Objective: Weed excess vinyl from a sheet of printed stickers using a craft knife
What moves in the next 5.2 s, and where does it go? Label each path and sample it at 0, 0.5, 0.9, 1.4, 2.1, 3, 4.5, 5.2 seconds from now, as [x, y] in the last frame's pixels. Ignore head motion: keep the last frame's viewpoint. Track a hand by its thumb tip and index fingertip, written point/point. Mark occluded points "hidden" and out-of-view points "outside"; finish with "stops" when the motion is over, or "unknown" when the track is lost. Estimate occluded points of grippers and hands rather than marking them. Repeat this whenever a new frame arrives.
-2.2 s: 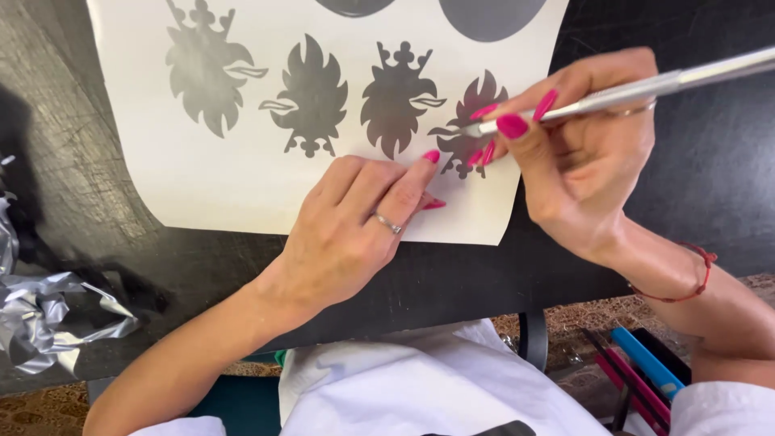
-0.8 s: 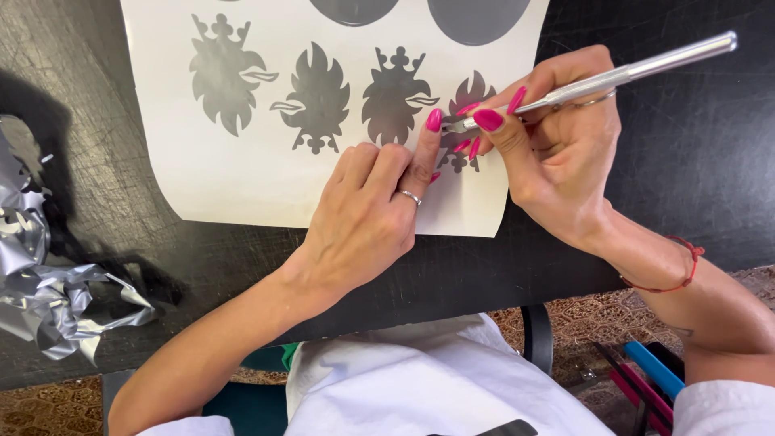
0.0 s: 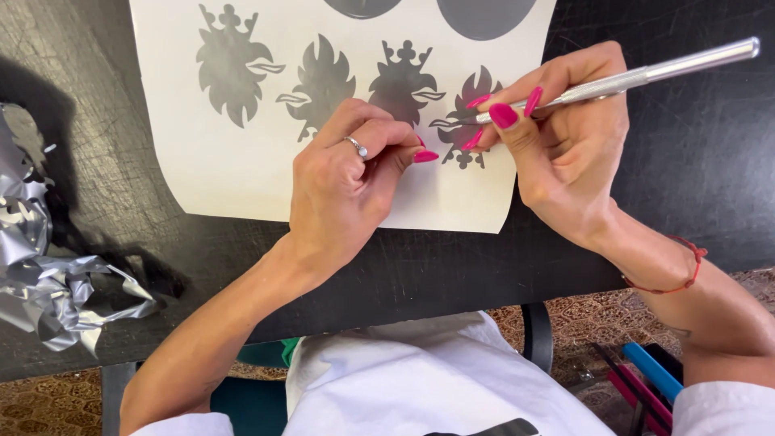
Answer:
silver craft knife: [603, 86] [598, 91] [599, 122] [575, 123] [363, 15] [397, 6] outside outside
white sheet of silver vinyl stickers: [346, 57] [346, 57] [346, 57] [341, 48] [407, 49] [428, 50] stops
left hand: [413, 143]/[418, 141] [416, 144]/[418, 142] [428, 155]/[424, 122] [282, 210]/[296, 196] [307, 223]/[320, 211] [35, 75]/[80, 155] [321, 159]/[295, 114] [320, 159]/[297, 114]
right hand: [496, 104]/[548, 96] [497, 105]/[544, 102] [495, 134]/[528, 143] [475, 131]/[514, 121] [289, 32]/[306, 14] [359, 17]/outside [355, 34]/[400, 4] [360, 29]/[402, 4]

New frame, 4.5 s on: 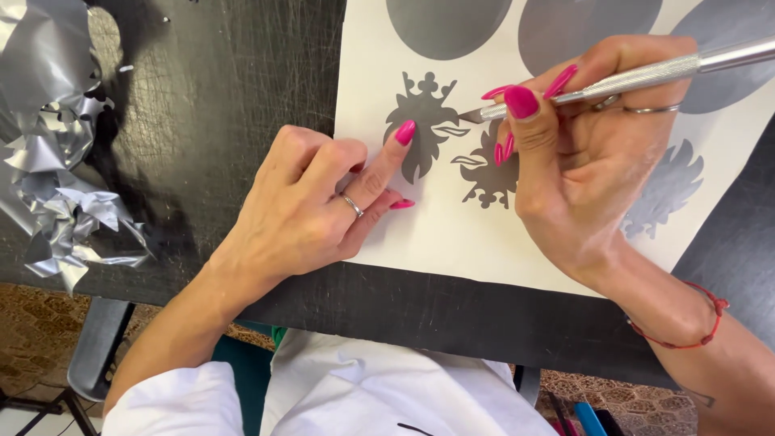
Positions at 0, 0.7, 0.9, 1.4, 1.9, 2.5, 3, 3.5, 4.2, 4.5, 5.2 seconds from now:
silver craft knife: [624, 82] [635, 79] [624, 87] [609, 91] [589, 96] [633, 87] [637, 86] [598, 95] [586, 96] stops
left hand: [404, 181]/[404, 134] [403, 180]/[405, 134] [405, 185]/[396, 137] [401, 184]/[391, 137] [395, 183]/[380, 140] [431, 135]/[431, 113] [413, 115]/[421, 120] [409, 110]/[402, 124] [403, 108]/[398, 123] [402, 116]/[395, 123] [400, 117]/[393, 125]
right hand: [516, 86]/[588, 79] [525, 84]/[588, 79] [525, 84]/[589, 82] [516, 87]/[578, 88] [505, 87]/[564, 91] [504, 95]/[570, 92] [506, 95]/[569, 94] [478, 103]/[532, 97] [473, 105]/[526, 98] [473, 105]/[526, 96] [483, 88]/[543, 81]

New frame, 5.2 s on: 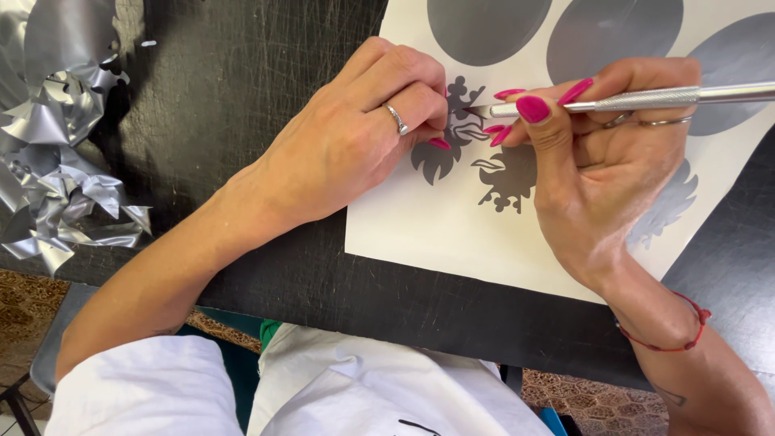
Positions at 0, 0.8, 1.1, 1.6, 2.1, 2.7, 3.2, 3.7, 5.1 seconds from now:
silver craft knife: [630, 102] [632, 101] [628, 103] [644, 103] [627, 104] [630, 104] [619, 94] [614, 94] [613, 98]
left hand: [435, 114]/[434, 119] [433, 114]/[432, 120] [431, 113]/[431, 120] [437, 128]/[425, 130] [442, 129]/[430, 130] [426, 127]/[430, 134] [420, 132]/[427, 129] [438, 150]/[433, 148] [436, 134]/[435, 139]
right hand: [530, 91]/[590, 88] [535, 94]/[599, 91] [536, 94]/[564, 110] [529, 102]/[570, 108] [517, 105]/[522, 130] [518, 106]/[542, 118] [515, 89]/[507, 120] [510, 91]/[536, 103] [515, 90]/[538, 97]

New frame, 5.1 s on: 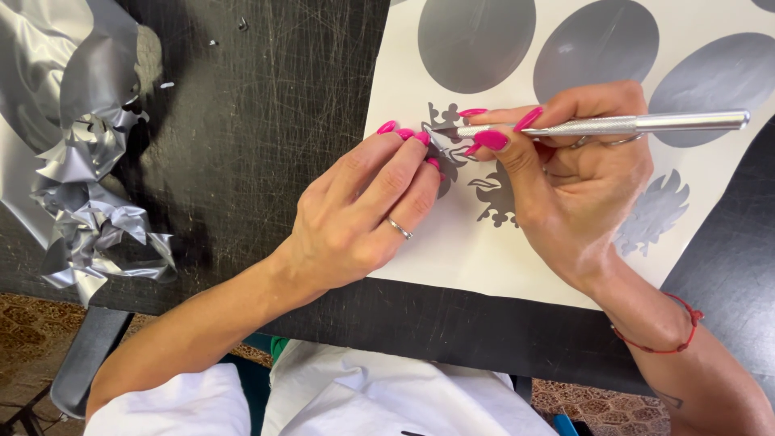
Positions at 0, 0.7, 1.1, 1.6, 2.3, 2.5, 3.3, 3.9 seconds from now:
left hand: [431, 162]/[430, 167] [433, 166]/[429, 167] [432, 164]/[429, 169] [441, 176]/[431, 179] [397, 138]/[433, 135] [416, 133]/[437, 127] [416, 140]/[421, 139] [413, 168]/[423, 162]
right hand: [502, 120]/[525, 125] [500, 119]/[511, 133] [500, 120]/[521, 129] [495, 120]/[498, 139] [496, 120]/[499, 154] [494, 120]/[498, 152] [495, 123]/[498, 145] [501, 117]/[522, 126]

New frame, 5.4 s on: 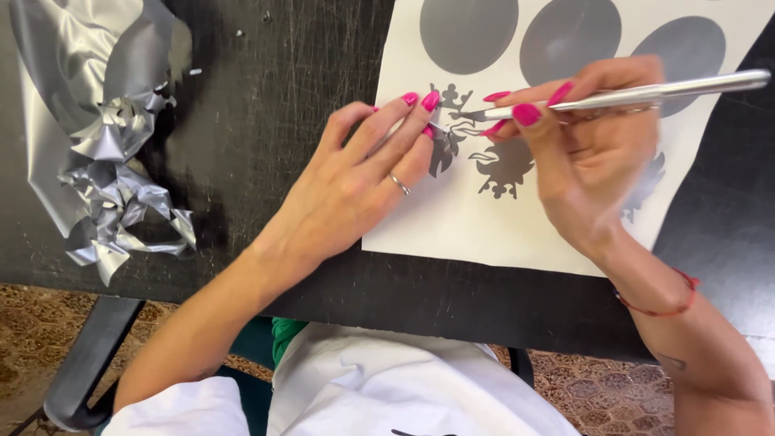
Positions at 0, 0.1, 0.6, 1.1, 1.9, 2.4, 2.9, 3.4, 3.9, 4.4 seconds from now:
silver craft knife: [612, 98] [593, 99] [509, 179] [514, 174] [506, 176] [509, 175] [485, 188] [637, 142] [548, 135] [549, 150]
left hand: [414, 146]/[423, 138] [403, 144]/[422, 138] [378, 145]/[422, 115] [373, 96]/[410, 96] [422, 113]/[408, 110] [406, 106]/[417, 121] [401, 104]/[420, 122] [414, 138]/[421, 120] [411, 144]/[411, 114] [408, 140]/[402, 111]
right hand: [528, 97]/[571, 92] [517, 103]/[542, 101] [477, 194]/[483, 169] [482, 185]/[488, 170] [477, 190]/[485, 167] [477, 178]/[483, 174] [452, 190]/[475, 177] [678, 106]/[593, 81] [474, 121]/[511, 115] [480, 132]/[502, 137]

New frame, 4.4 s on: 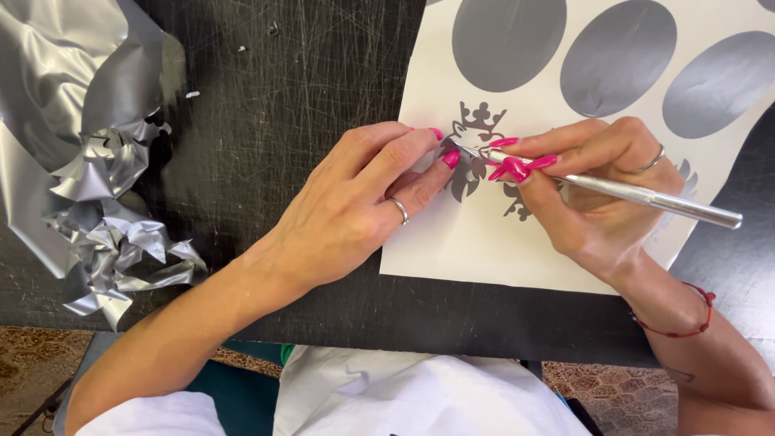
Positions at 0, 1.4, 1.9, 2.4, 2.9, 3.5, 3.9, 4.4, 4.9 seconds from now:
silver craft knife: [603, 187] [574, 207] [572, 210] [572, 209] [590, 206] [506, 274] [483, 252] stops
left hand: [443, 172]/[438, 143] [446, 174]/[433, 146] [443, 174]/[436, 147] [444, 174]/[430, 147] [434, 168]/[451, 152] [447, 130]/[442, 134] [438, 116]/[437, 130] stops
right hand: [521, 159]/[549, 170] [510, 173]/[540, 193] [506, 176]/[530, 194] [508, 177]/[534, 196] [522, 166]/[543, 180] [489, 235]/[499, 262] [456, 213]/[484, 243] [453, 209]/[480, 231] [456, 210]/[479, 230]

